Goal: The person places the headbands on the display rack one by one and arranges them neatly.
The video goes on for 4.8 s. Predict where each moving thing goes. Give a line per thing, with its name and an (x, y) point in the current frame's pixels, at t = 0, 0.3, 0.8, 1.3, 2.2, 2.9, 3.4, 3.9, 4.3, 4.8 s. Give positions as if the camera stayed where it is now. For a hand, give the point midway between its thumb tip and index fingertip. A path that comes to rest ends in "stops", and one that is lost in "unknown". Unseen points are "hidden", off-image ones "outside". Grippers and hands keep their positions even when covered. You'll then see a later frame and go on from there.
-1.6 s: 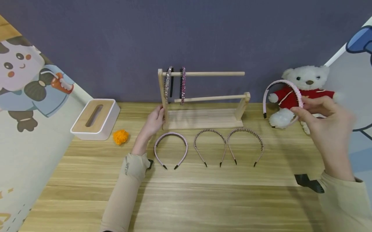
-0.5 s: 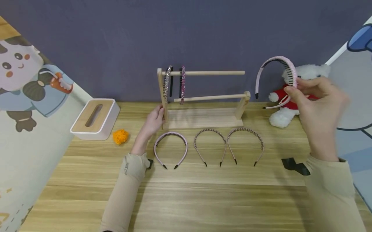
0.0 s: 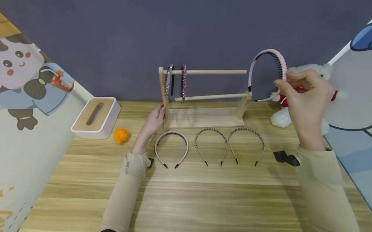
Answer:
wide light pink headband: (268, 74) (259, 73) (247, 73) (233, 74) (212, 76) (201, 82) (197, 84) stops
right hand: (285, 76) (276, 76) (260, 76) (243, 76) (219, 79) (205, 84) (201, 86) (199, 86) (205, 84) (223, 92)

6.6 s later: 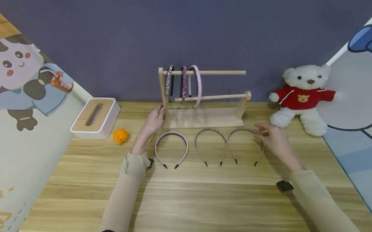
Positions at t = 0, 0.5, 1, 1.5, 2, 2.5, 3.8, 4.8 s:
thin pink toothed headband: (246, 144) (246, 144) (246, 144) (248, 144) (249, 143) (250, 143) (251, 138) (253, 132)
right hand: (258, 131) (259, 135) (260, 136) (263, 137) (264, 136) (265, 136) (268, 131) (273, 128)

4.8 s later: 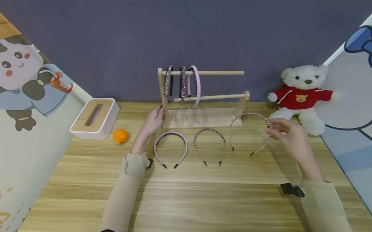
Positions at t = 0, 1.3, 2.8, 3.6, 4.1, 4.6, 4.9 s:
thin pink toothed headband: (251, 131) (256, 121) (259, 110) (263, 98) (263, 90) (264, 85) (265, 81)
right hand: (271, 127) (272, 123) (272, 116) (276, 104) (276, 96) (276, 89) (276, 85)

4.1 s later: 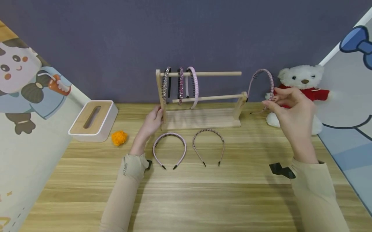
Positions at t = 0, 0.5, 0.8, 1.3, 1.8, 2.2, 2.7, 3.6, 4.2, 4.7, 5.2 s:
thin pink toothed headband: (260, 90) (261, 85) (261, 81) (258, 76) (251, 75) (245, 74) (233, 75) (214, 80) (208, 83) (207, 86) (207, 87)
right hand: (273, 96) (273, 89) (273, 85) (268, 80) (261, 78) (254, 76) (240, 76) (221, 81) (214, 84) (211, 87) (212, 86)

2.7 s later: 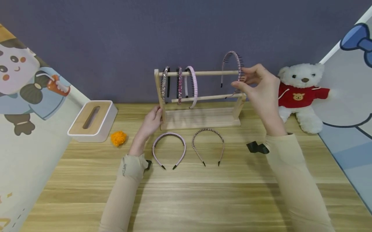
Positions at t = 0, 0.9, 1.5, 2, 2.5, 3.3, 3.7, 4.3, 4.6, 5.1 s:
thin pink toothed headband: (232, 74) (213, 79) (207, 83) (206, 86) stops
right hand: (239, 76) (220, 80) (213, 83) (210, 86) (211, 85) (219, 98) (219, 117) (219, 132) (220, 138) (223, 140)

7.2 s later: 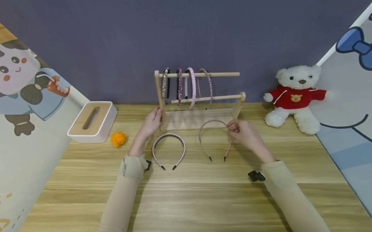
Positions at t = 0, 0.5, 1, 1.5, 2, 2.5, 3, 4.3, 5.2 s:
thin mauve toothed headband: (215, 138) (222, 133) (226, 128) (229, 124) (233, 121) (238, 117) (241, 112) (254, 89) (246, 79)
right hand: (230, 130) (238, 126) (242, 122) (245, 122) (246, 122) (249, 117) (252, 116) (264, 98) (256, 87)

